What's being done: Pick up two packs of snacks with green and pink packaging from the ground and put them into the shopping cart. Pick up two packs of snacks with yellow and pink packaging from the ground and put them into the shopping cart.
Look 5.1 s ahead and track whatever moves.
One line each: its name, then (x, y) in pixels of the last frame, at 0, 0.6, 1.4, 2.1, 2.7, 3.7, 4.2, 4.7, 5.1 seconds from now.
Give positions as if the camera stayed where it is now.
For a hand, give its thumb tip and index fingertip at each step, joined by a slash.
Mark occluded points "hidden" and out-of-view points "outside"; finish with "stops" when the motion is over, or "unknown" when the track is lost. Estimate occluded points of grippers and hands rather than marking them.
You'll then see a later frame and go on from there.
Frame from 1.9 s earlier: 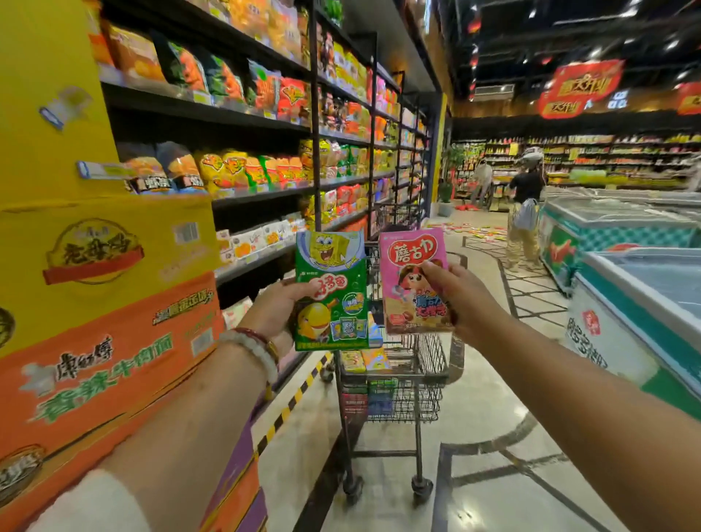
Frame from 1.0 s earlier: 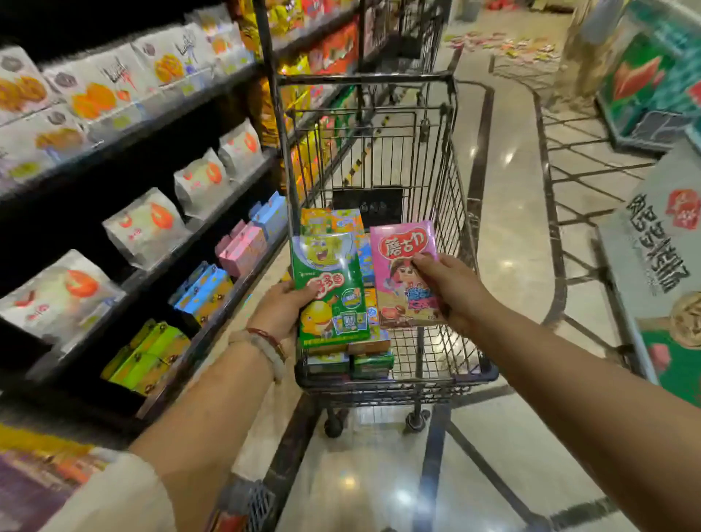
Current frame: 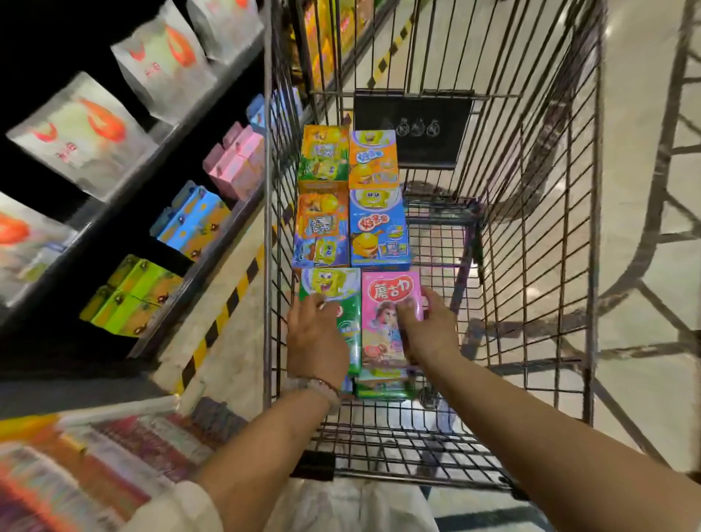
left hand: (326, 327)/(329, 299) (341, 315)/(326, 285) unknown
right hand: (398, 301)/(405, 291) (387, 320)/(389, 293) unknown

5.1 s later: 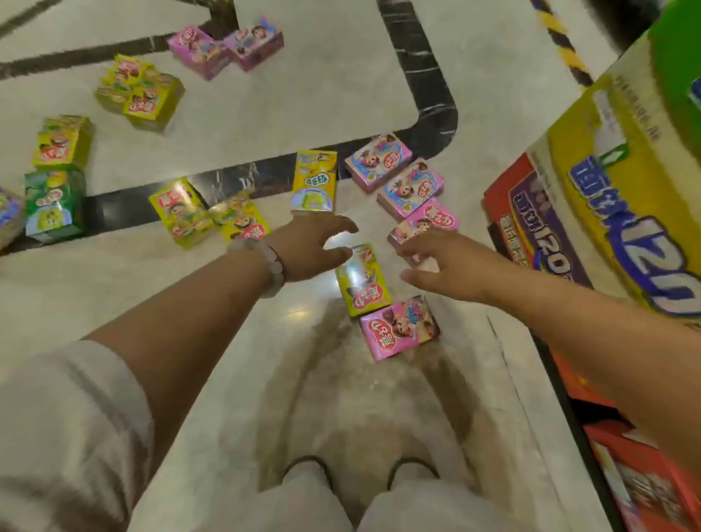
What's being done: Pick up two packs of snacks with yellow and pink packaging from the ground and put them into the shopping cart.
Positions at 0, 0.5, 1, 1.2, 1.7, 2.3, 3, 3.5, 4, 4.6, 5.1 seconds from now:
yellow chocolate mushroom snack box: (363, 280) (364, 284) (327, 306) (318, 298) (280, 221) hidden hidden hidden hidden hidden hidden
pink chocolate mushroom snack box: (399, 327) (391, 332) (395, 327) (388, 303) (387, 212) hidden hidden hidden hidden hidden hidden
left hand: (350, 252)/(357, 224) (362, 304)/(387, 274) (348, 298)/(327, 275) (334, 269)/(310, 264) (275, 208)/(278, 196) unknown
right hand: (398, 278)/(394, 253) (418, 358)/(410, 325) (399, 335)/(406, 305) (382, 300)/(397, 291) (362, 197)/(383, 200) unknown

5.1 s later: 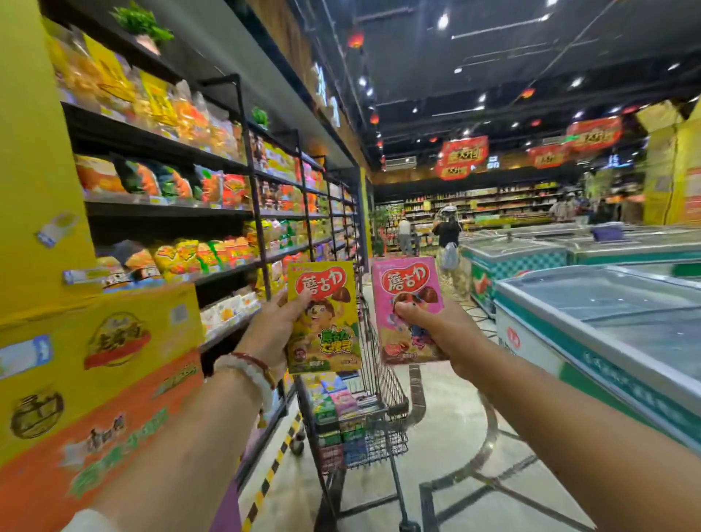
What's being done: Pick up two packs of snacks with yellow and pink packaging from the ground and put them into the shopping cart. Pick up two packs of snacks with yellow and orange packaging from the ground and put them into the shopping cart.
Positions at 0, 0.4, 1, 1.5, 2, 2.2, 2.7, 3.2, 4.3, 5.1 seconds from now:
yellow chocolate mushroom snack box: (323, 316) (378, 302) (332, 297) (325, 300) (321, 336) (319, 349) (316, 363) (311, 365) (311, 328) hidden
pink chocolate mushroom snack box: (410, 309) (417, 299) (360, 292) (348, 293) (336, 328) (334, 345) (333, 363) (326, 361) (322, 328) hidden
left hand: (310, 288)/(313, 291) (362, 294)/(366, 297) (322, 297)/(324, 301) (316, 303)/(319, 305) (317, 338)/(313, 340) (317, 351)/(307, 355) (309, 366)/(305, 365) (318, 369)/(313, 371) (308, 304)/(308, 300) (278, 259)/(274, 252)
right hand: (395, 307)/(397, 300) (410, 304)/(409, 301) (358, 302)/(359, 299) (345, 303)/(345, 302) (333, 335)/(333, 338) (331, 351)/(332, 354) (335, 368)/(339, 368) (325, 369)/(330, 366) (319, 304)/(316, 300) (298, 253)/(290, 251)

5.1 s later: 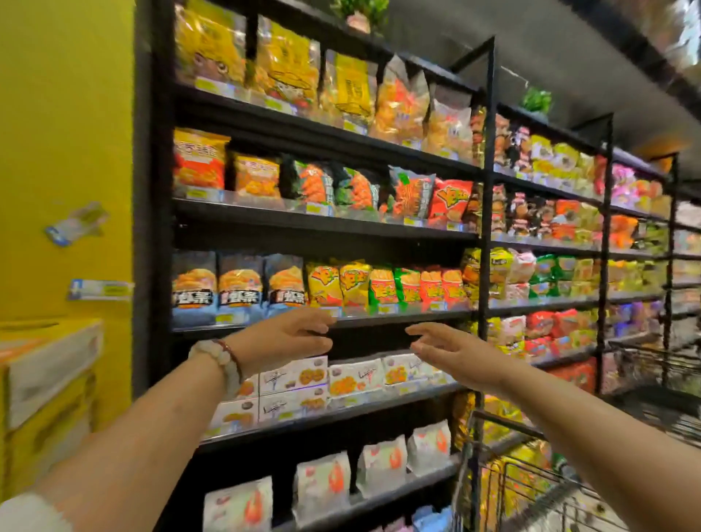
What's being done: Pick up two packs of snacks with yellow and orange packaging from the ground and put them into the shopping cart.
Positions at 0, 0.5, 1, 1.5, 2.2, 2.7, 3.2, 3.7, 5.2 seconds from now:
left hand: (327, 345)/(332, 322) outside unknown
right hand: (403, 342)/(396, 326) outside unknown

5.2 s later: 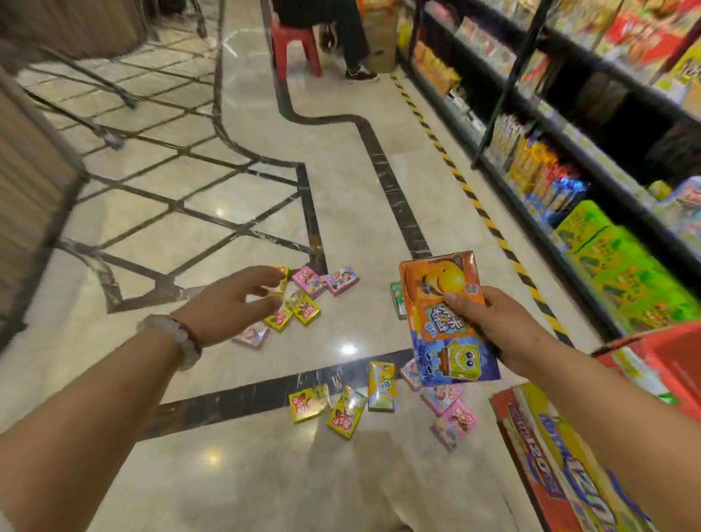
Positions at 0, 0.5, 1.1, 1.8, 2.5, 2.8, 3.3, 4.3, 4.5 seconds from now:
orange and blue SpongeBob snack box: (447, 318) (381, 304) (357, 354) (347, 341) (388, 90) outside hidden hidden hidden
yellow chocolate mushroom snack box: (309, 403) (309, 403) (311, 400) (305, 341) (243, 52) outside hidden hidden hidden
left hand: (284, 295)/(289, 273) (301, 313)/(304, 300) (313, 406)/(312, 380) (314, 339)/(309, 331) (275, 66)/(269, 60) outside unknown
right hand: (443, 292)/(437, 299) (378, 292)/(381, 297) (357, 347)/(360, 345) (350, 328)/(349, 332) (389, 65)/(379, 91) outside unknown

